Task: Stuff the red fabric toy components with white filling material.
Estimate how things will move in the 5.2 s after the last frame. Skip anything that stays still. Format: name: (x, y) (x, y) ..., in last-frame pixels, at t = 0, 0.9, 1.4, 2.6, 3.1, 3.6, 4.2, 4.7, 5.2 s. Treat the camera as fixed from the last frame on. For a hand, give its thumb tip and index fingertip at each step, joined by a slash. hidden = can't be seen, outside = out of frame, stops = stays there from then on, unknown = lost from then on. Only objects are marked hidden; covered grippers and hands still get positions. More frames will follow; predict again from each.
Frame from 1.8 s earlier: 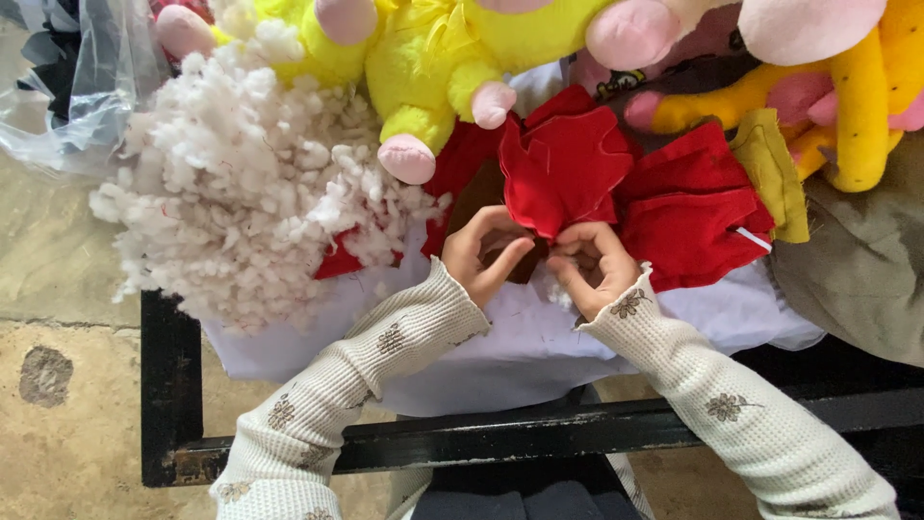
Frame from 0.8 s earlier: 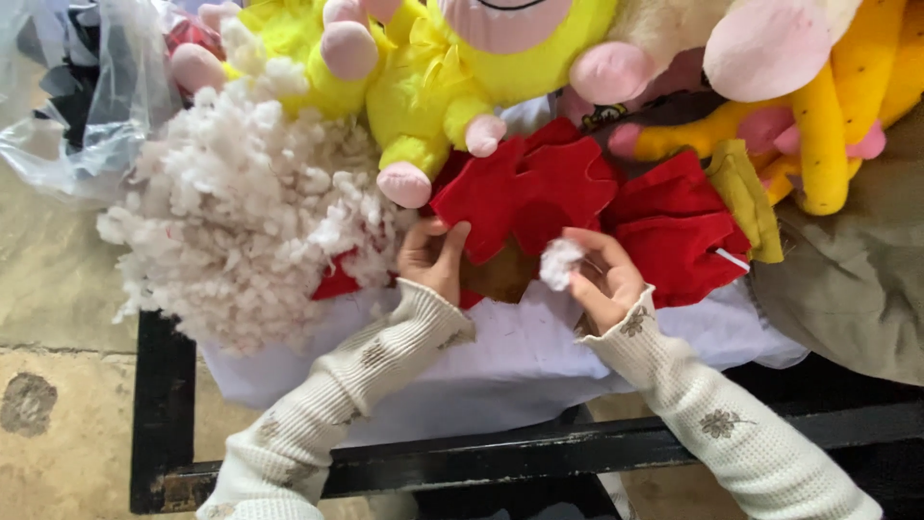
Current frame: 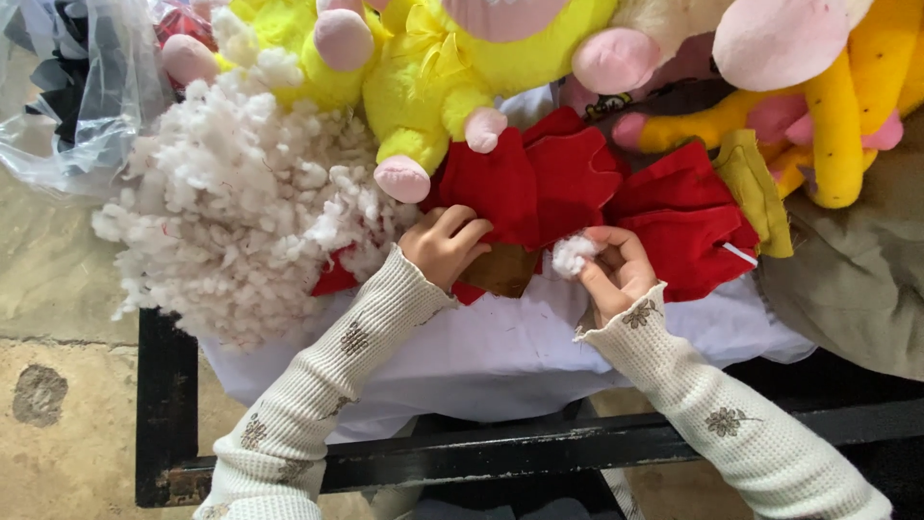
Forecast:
red fabric toy piece: (491, 191) (488, 195) (491, 193) (518, 253) (517, 247) (517, 240) (528, 251) (525, 241) (516, 259)
small clump of white filling: (573, 256) (563, 266) (539, 286) (559, 309) (553, 290) (525, 288) hidden hidden hidden
left hand: (486, 244)/(482, 228) (485, 239)/(479, 234) (485, 232)/(481, 228) (545, 314)/(549, 308) (536, 297)/(535, 291) (516, 284)/(510, 281) (532, 297)/(529, 296) (531, 294)/(526, 289) (549, 318)/(543, 312)
right hand: (580, 261)/(594, 233) (570, 270)/(580, 244) (546, 291)/(557, 245) (545, 303)/(552, 263) (548, 282)/(569, 282) (541, 315)/(537, 282) (533, 293)/(525, 259) (540, 294)/(571, 259) (545, 293)/(551, 279)

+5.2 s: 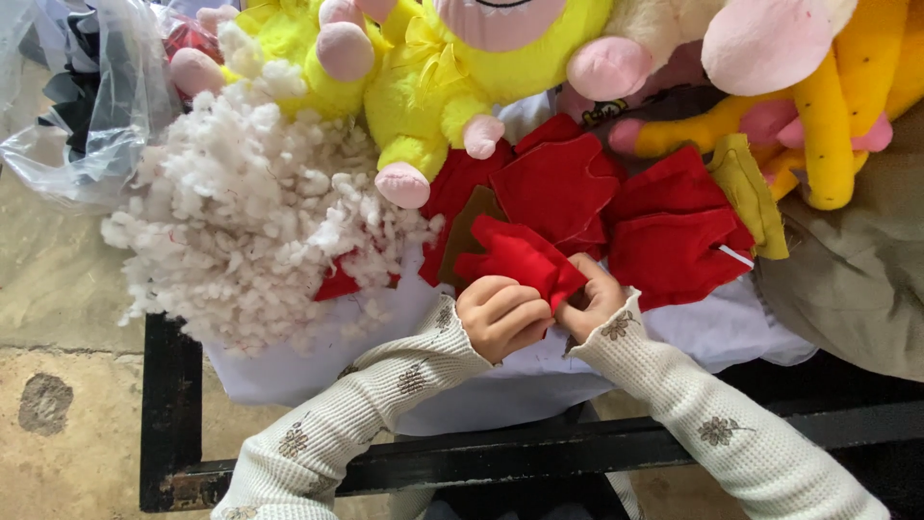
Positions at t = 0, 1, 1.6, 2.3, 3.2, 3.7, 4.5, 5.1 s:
red fabric toy piece: (518, 260) (522, 259) (521, 260) (523, 257) (523, 256) (523, 258) (521, 257) (558, 242)
left hand: (551, 317)/(545, 311) (528, 248)/(516, 258) (525, 256)/(518, 260) (519, 250)/(511, 263) (511, 257)/(506, 255) (513, 255)/(506, 246) (535, 274)/(518, 254) (540, 285)/(526, 244)
right hand: (547, 293)/(553, 280) (570, 263)/(591, 271) (525, 308)/(542, 294) (535, 306)/(548, 273) (541, 308)/(558, 284) (537, 307)/(554, 304) (541, 304)/(533, 282) (556, 281)/(577, 262)

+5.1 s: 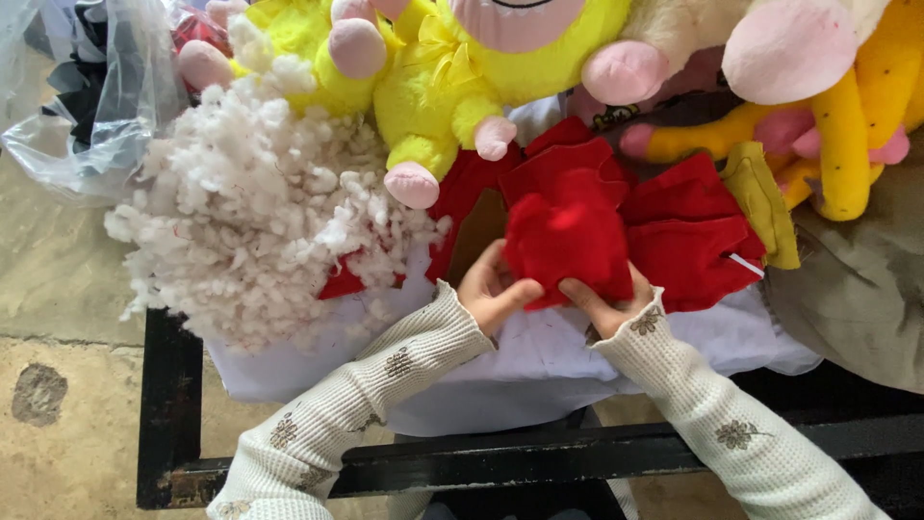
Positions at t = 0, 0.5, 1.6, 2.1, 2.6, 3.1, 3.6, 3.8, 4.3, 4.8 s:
red fabric toy piece: (566, 243) (562, 236) (547, 319) (563, 290) (559, 281) (560, 277) (560, 270) (531, 233) (515, 227) (542, 247)
left hand: (547, 285)/(534, 244) (536, 268)/(533, 267) (548, 330)/(526, 313) (558, 308)/(543, 306) (555, 289)/(539, 295) (548, 267)/(541, 269) (541, 263)/(548, 261) (500, 233)/(499, 211) (498, 241)/(486, 221) (543, 275)/(541, 260)
right hand: (562, 281)/(583, 263) (562, 274)/(563, 287) (540, 336)/(557, 323) (565, 292)/(574, 302) (556, 297)/(559, 304) (556, 282)/(568, 299) (550, 273)/(552, 265) (593, 268)/(610, 263) (560, 291)/(552, 263) (550, 317)/(546, 284)

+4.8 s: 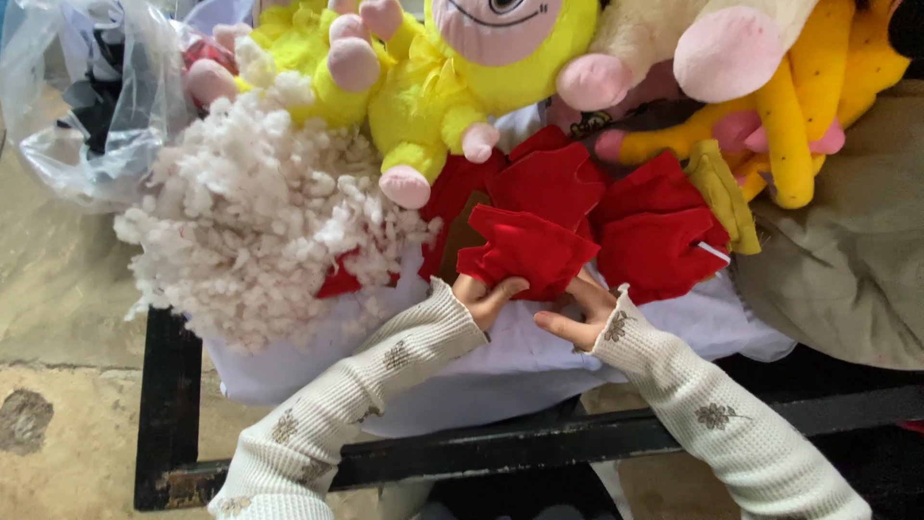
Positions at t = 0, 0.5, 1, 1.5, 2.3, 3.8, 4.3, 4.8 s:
red fabric toy piece: (528, 253) (533, 268) (549, 272) (545, 293) (541, 286) (557, 313) (545, 285) (531, 276)
left hand: (531, 279)/(529, 266) (503, 278)/(525, 254) (507, 311)/(505, 257) (493, 285)/(522, 277) (522, 304)/(515, 292) (527, 321)/(534, 319) (512, 282)/(513, 271) (549, 296)/(527, 273)
right hand: (538, 319)/(534, 288) (523, 310)/(524, 284) (516, 299)/(528, 269) (519, 309)/(529, 290) (528, 324)/(521, 292) (532, 332)/(541, 295) (541, 317)/(527, 304) (552, 311)/(560, 306)

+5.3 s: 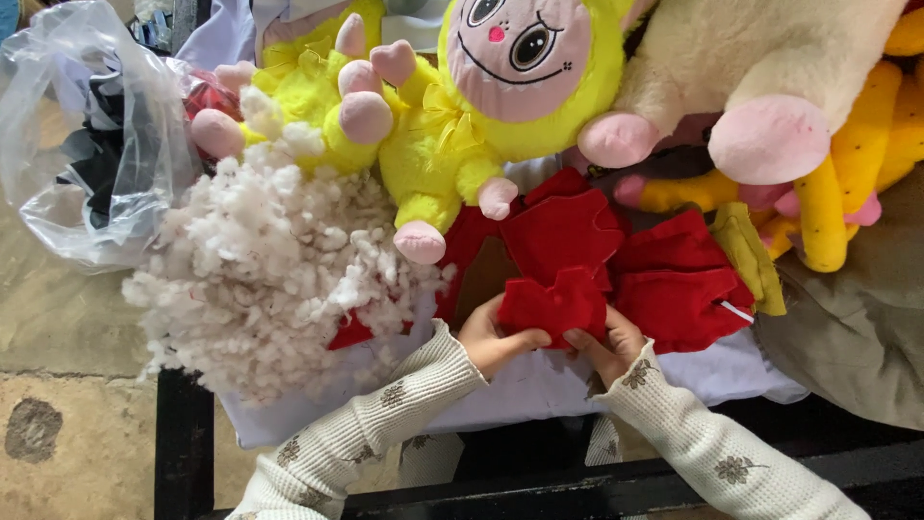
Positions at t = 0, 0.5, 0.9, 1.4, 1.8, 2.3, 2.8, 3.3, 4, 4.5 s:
left hand: (556, 338)/(539, 306) (566, 346)/(552, 313) (551, 330)/(543, 309) (551, 323)/(540, 320) (550, 334)/(542, 332) (545, 309)/(534, 297) (552, 331)/(536, 315) (553, 328)/(542, 327) stops
right hand: (567, 331)/(569, 321) (558, 344)/(560, 332) (545, 324)/(557, 316) (548, 329)/(546, 334) (546, 315)/(555, 335) (538, 324)/(548, 314) (552, 318)/(559, 317) (552, 315)/(555, 319) (541, 325)/(553, 341) (558, 318)/(565, 332)

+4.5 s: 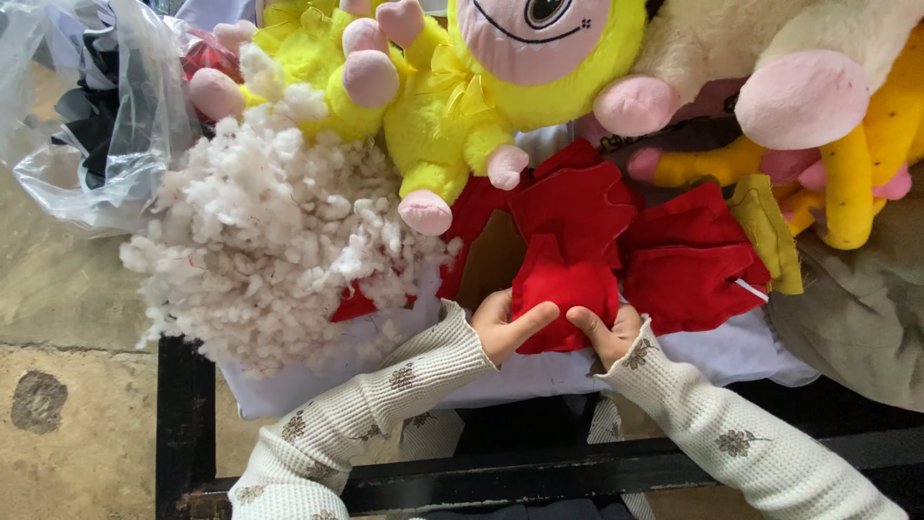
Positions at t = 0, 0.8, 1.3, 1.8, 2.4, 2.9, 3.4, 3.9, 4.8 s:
red fabric toy piece: (564, 292) (568, 288) (558, 303) (567, 294) (557, 295) (559, 296) (564, 300) (565, 309) (568, 325)
left hand: (560, 306)/(553, 311) (558, 300)/(554, 297) (538, 286)/(543, 310) (568, 307)/(556, 289) (556, 315)/(547, 302) (563, 316)/(554, 297) (558, 309)/(545, 310) (555, 341)/(543, 350) (562, 351)/(546, 363)
right hand: (567, 298)/(573, 313) (537, 311)/(560, 306) (565, 306)/(585, 332) (565, 293)/(570, 292) (558, 308)/(559, 289) (568, 310)/(564, 290) (557, 296)/(564, 280) (557, 315)/(583, 282) (568, 325)/(575, 311)

